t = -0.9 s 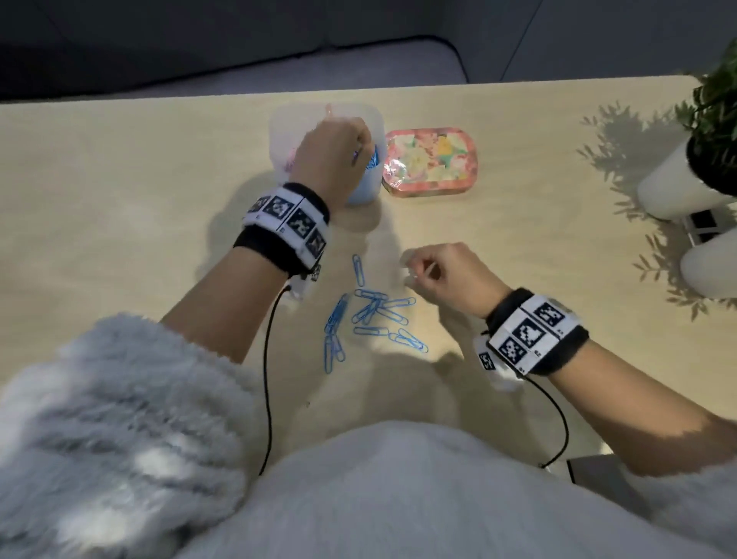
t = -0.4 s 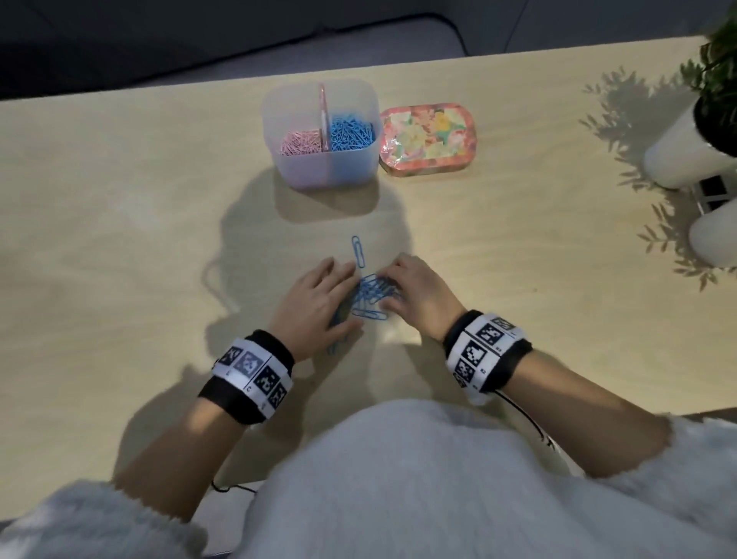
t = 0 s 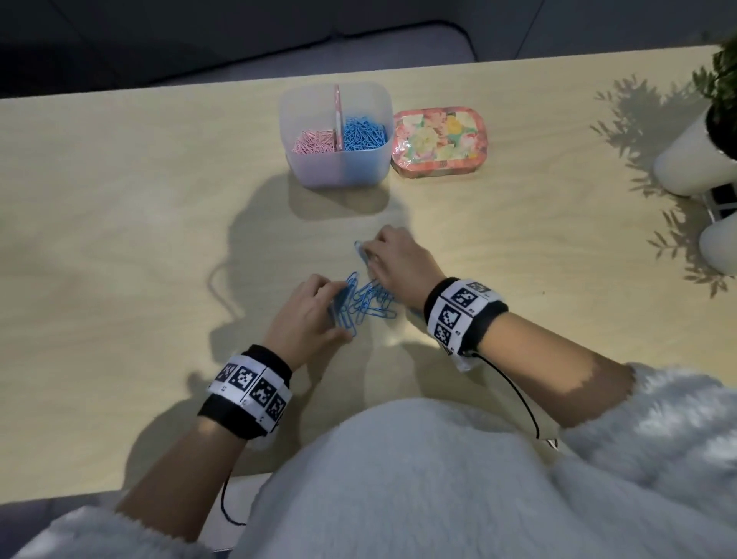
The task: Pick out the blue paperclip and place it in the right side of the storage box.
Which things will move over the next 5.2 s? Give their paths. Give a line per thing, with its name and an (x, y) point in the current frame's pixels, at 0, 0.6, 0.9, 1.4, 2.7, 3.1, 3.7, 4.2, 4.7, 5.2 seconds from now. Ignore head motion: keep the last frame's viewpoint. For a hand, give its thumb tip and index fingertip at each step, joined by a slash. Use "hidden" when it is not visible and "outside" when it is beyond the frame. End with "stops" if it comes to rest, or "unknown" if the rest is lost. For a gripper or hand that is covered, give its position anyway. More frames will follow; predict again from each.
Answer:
bunch of blue paperclips: (355, 302) (366, 299) (361, 292) (352, 289) (358, 293) (363, 297) (333, 271) (338, 247) (367, 225) hidden
bunch of blue paperclips: (380, 302) (381, 299) (373, 290) (403, 312) (400, 305) (395, 308) (409, 266) (387, 301) (412, 295) (441, 167)
left hand: (354, 340)/(343, 286) (371, 319)/(355, 285) (355, 297)/(358, 281) (339, 288)/(343, 279) (381, 234)/(361, 227) (357, 308)/(344, 297) (329, 281)/(336, 279) (359, 254)/(343, 261) (367, 229)/(358, 230) (367, 107)/(356, 118)
right hand: (370, 258)/(368, 250) (371, 314)/(368, 273) (374, 292)/(371, 285) (387, 267)/(387, 265) (385, 317)/(417, 297) (401, 311)/(402, 303) (409, 274)/(401, 276) (389, 304)/(386, 298) (406, 303)/(417, 297) (429, 183)/(442, 180)

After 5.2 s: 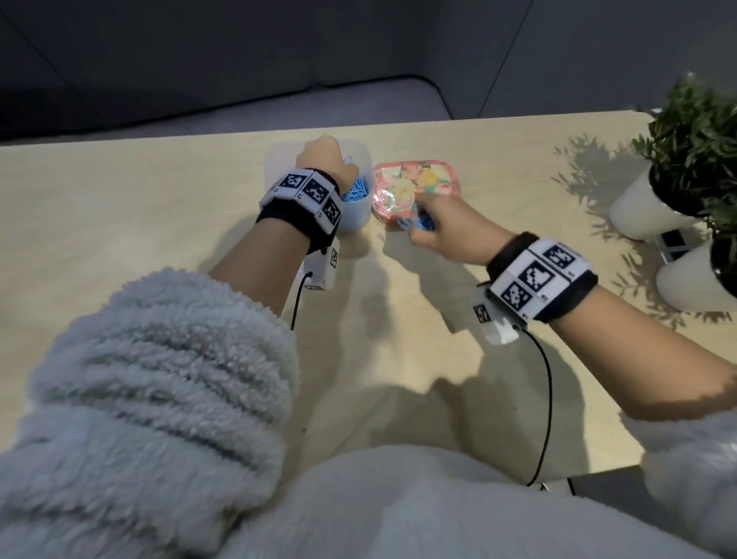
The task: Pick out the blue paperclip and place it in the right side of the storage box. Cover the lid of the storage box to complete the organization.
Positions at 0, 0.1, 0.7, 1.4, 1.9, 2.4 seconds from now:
floral pink lid: (415, 187) (415, 187) (415, 187) (429, 188) (341, 228) (331, 227)
translucent divided storage box: (325, 187) (325, 187) (325, 187) (325, 203) (341, 244) (342, 244)
bunch of blue paperclips: (419, 220) (411, 193) hidden hidden hidden hidden
left hand: (348, 163)/(338, 173) (341, 158)/(337, 174) (277, 185)/(266, 165) (282, 200)/(269, 179) (279, 221)/(268, 211) (290, 224)/(292, 194)
right hand: (408, 233)/(421, 232) (393, 206)/(403, 200) (386, 146)/(368, 143) (449, 182)/(482, 169) (367, 195)/(389, 175) (359, 198)/(379, 188)

